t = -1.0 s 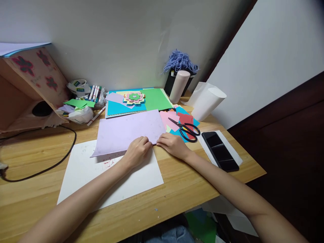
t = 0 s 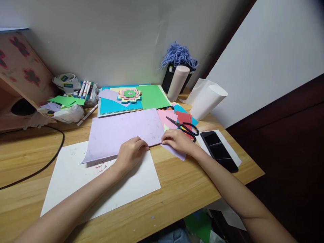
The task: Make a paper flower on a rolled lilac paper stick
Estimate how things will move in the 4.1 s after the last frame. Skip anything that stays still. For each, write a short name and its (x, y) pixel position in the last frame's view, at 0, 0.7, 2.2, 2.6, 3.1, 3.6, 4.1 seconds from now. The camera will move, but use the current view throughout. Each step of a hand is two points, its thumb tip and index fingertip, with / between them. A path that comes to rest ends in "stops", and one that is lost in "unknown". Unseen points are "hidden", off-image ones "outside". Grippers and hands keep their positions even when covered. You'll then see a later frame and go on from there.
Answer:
left hand: (146, 147)/(147, 147) (142, 150)/(145, 150) (115, 156)/(110, 155) (96, 169)/(102, 166) (95, 166)/(101, 167) (100, 160)/(95, 160) (91, 164)/(97, 168)
right hand: (163, 142)/(164, 144) (154, 146)/(152, 149) stops

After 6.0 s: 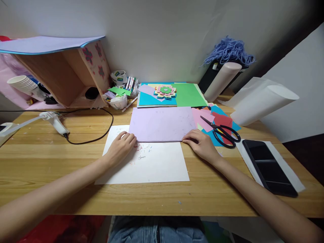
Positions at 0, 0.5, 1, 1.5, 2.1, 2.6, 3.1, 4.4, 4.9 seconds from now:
left hand: (131, 141)/(133, 143) (132, 137)/(131, 139) (132, 140)/(138, 144) (134, 143)/(137, 147) (141, 142)/(142, 144) (140, 142)/(144, 142) (142, 136)/(142, 138) (136, 142)/(138, 144) (134, 139)/(138, 139)
right hand: (184, 140)/(183, 142) (183, 138)/(183, 140) (183, 138)/(181, 140) (185, 143)/(181, 145) (182, 140)/(177, 142) (180, 137)/(176, 141) (178, 136)/(176, 138) (180, 140)/(175, 139) (179, 135)/(175, 138)

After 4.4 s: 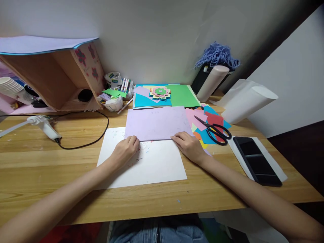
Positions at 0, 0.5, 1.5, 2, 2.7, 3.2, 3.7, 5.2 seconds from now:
left hand: (133, 144)/(135, 145) (131, 141)/(135, 141) (132, 142)/(136, 143) (135, 141)/(137, 142) (149, 141)/(149, 143) (147, 141)/(150, 143) (148, 141)/(150, 142) (143, 140)/(148, 137)
right hand: (177, 140)/(172, 139) (175, 135)/(172, 138) (175, 136)/(170, 138) (174, 138)/(171, 140) (174, 137)/(171, 140) (171, 139)/(167, 141) (169, 138)/(166, 141) (166, 136)/(167, 138)

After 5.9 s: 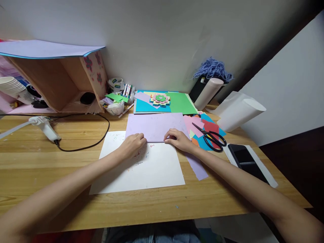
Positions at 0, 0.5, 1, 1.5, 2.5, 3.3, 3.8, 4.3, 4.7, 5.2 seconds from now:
left hand: (139, 142)/(143, 143) (143, 145)/(144, 147) (150, 144)/(151, 146) (151, 143)/(150, 144) (150, 142)/(150, 144) (139, 145)/(149, 139) (140, 145)/(148, 139) (142, 145)/(149, 137) (147, 140)/(148, 139) (147, 139)/(147, 141)
right hand: (166, 141)/(165, 142) (162, 145)/(158, 145) (161, 144)/(159, 146) (162, 142)/(158, 144) (160, 139)/(158, 142) (159, 138)/(157, 139) (159, 137)/(156, 140) (157, 134)/(155, 129) (158, 138)/(156, 129) (175, 137)/(172, 129)

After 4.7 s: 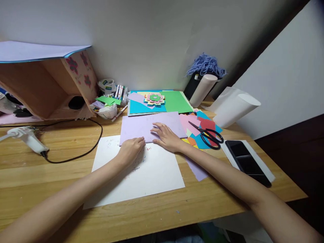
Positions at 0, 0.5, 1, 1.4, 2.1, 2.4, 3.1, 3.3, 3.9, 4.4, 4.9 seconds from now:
left hand: (143, 144)/(144, 143) (143, 143)/(144, 144) (142, 142)/(143, 143) (138, 143)/(141, 144) (138, 142)/(139, 146) (138, 139)/(141, 142) (137, 145)/(142, 142) (137, 144)/(141, 142) (140, 139)/(139, 143) stops
right hand: (154, 140)/(152, 131) (172, 138)/(168, 130) (172, 139)/(169, 141) (173, 139)/(170, 141) (171, 138)/(169, 140) (171, 136)/(169, 138) stops

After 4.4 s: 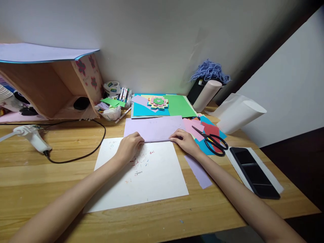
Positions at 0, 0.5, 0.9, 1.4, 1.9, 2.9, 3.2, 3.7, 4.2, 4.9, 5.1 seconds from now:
large lilac paper sheet: (154, 130) (154, 131) (154, 134) (153, 134) (152, 134) (147, 129) (145, 117) (142, 145) (137, 177) (137, 179) (136, 182)
left hand: (140, 141)/(144, 143) (142, 143)/(143, 145) (140, 145)/(142, 148) (143, 146)/(140, 146) (142, 146)/(140, 144) (156, 134)/(157, 143) (146, 137)/(144, 146) (125, 143)/(122, 152) (133, 154)/(126, 162) (133, 155)/(128, 164) (133, 158)/(126, 166)
right hand: (171, 138)/(170, 140) (172, 140)/(170, 142) (172, 142)/(172, 144) (171, 142)/(171, 143) (172, 139)/(168, 141) (163, 141)/(159, 142) (153, 147)/(147, 145) (152, 140)/(149, 130) (137, 152)/(134, 146) (140, 150)/(140, 153) (139, 152)/(141, 153)

